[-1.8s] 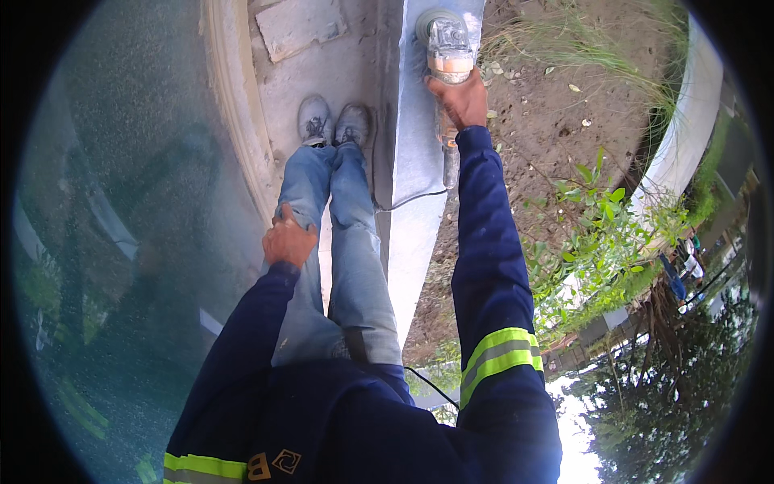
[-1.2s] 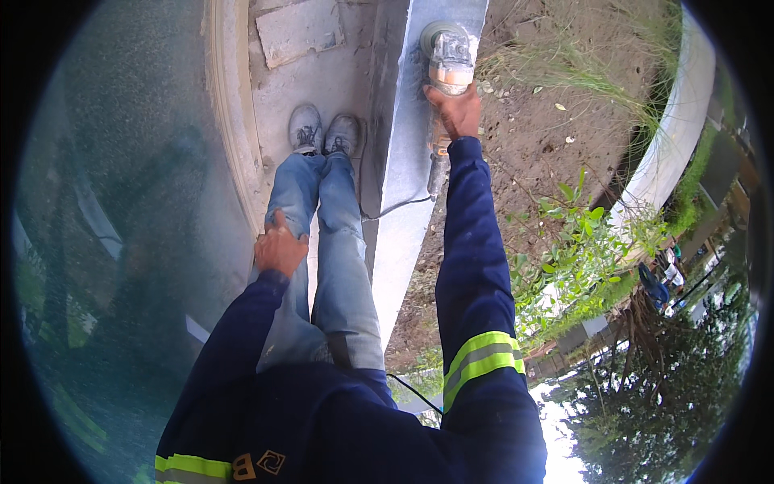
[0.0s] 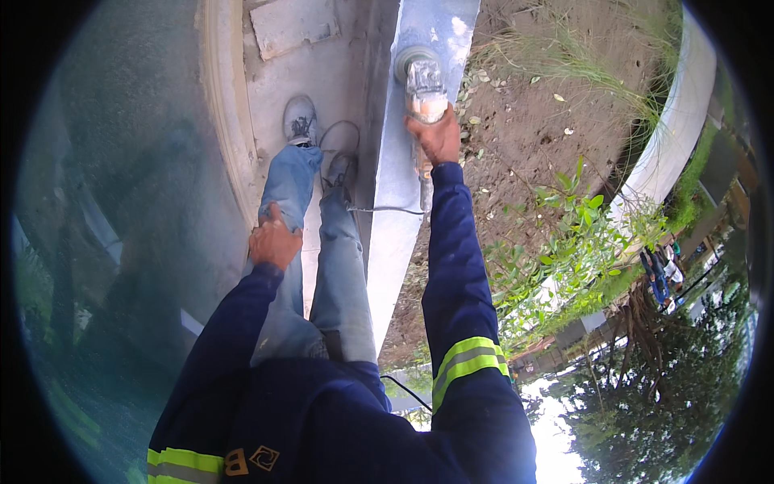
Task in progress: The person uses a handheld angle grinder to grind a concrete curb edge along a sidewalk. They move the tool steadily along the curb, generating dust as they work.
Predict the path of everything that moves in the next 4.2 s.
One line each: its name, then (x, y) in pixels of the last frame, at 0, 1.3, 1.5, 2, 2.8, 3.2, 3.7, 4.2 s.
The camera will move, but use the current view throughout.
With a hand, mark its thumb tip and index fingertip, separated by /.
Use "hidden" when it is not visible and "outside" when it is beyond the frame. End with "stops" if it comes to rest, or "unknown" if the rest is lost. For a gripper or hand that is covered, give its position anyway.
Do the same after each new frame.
corded angle grinder: (427, 109) (435, 77) (444, 91) (442, 95) (436, 125) (433, 116) (417, 118) (414, 124)
left hand: (297, 231)/(271, 204) (301, 230)/(276, 215) stops
right hand: (407, 118)/(435, 105) (411, 91)/(438, 79) (424, 101)/(446, 91) (418, 105)/(445, 93) (414, 134)/(437, 121) (411, 127)/(439, 115) (397, 133)/(427, 119) (396, 139)/(422, 124)

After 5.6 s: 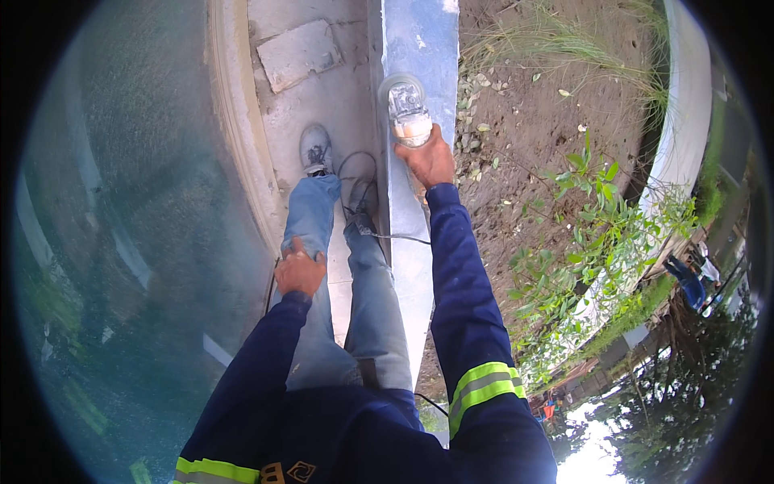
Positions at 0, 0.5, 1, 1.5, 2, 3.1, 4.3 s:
corded angle grinder: (412, 131) (452, 102) (424, 89) (417, 101) (429, 104) (442, 91) (437, 82)
left hand: (319, 256)/(292, 239) (322, 242)/(294, 215) (432, 177)/(403, 166) (436, 179)/(426, 173) (440, 182)/(424, 176) (436, 179)/(427, 173) (437, 170)/(429, 163)
right hand: (395, 146)/(424, 131) (428, 110)/(453, 106) (397, 98)/(425, 93) (393, 112)/(422, 103) (404, 111)/(430, 105) (414, 95)/(439, 91) (409, 87)/(435, 81)

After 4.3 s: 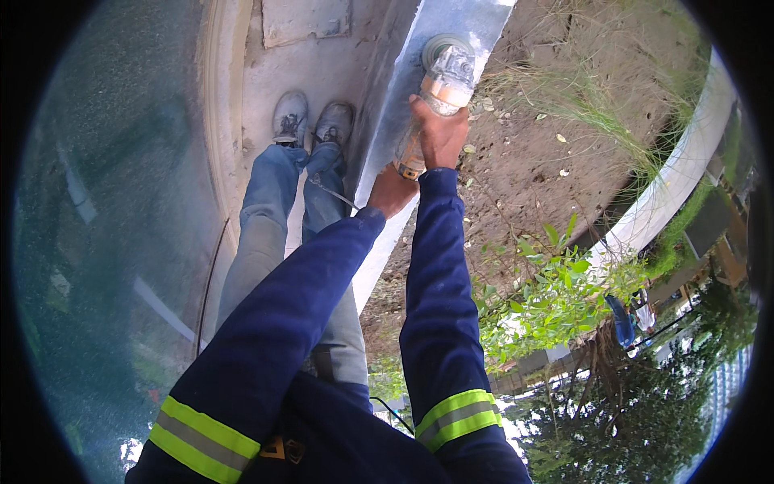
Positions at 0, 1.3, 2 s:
corded angle grinder: (443, 96) (438, 95) (425, 95)
right hand: (415, 97)/(442, 95) (410, 96)/(436, 93) (397, 102)/(429, 97)

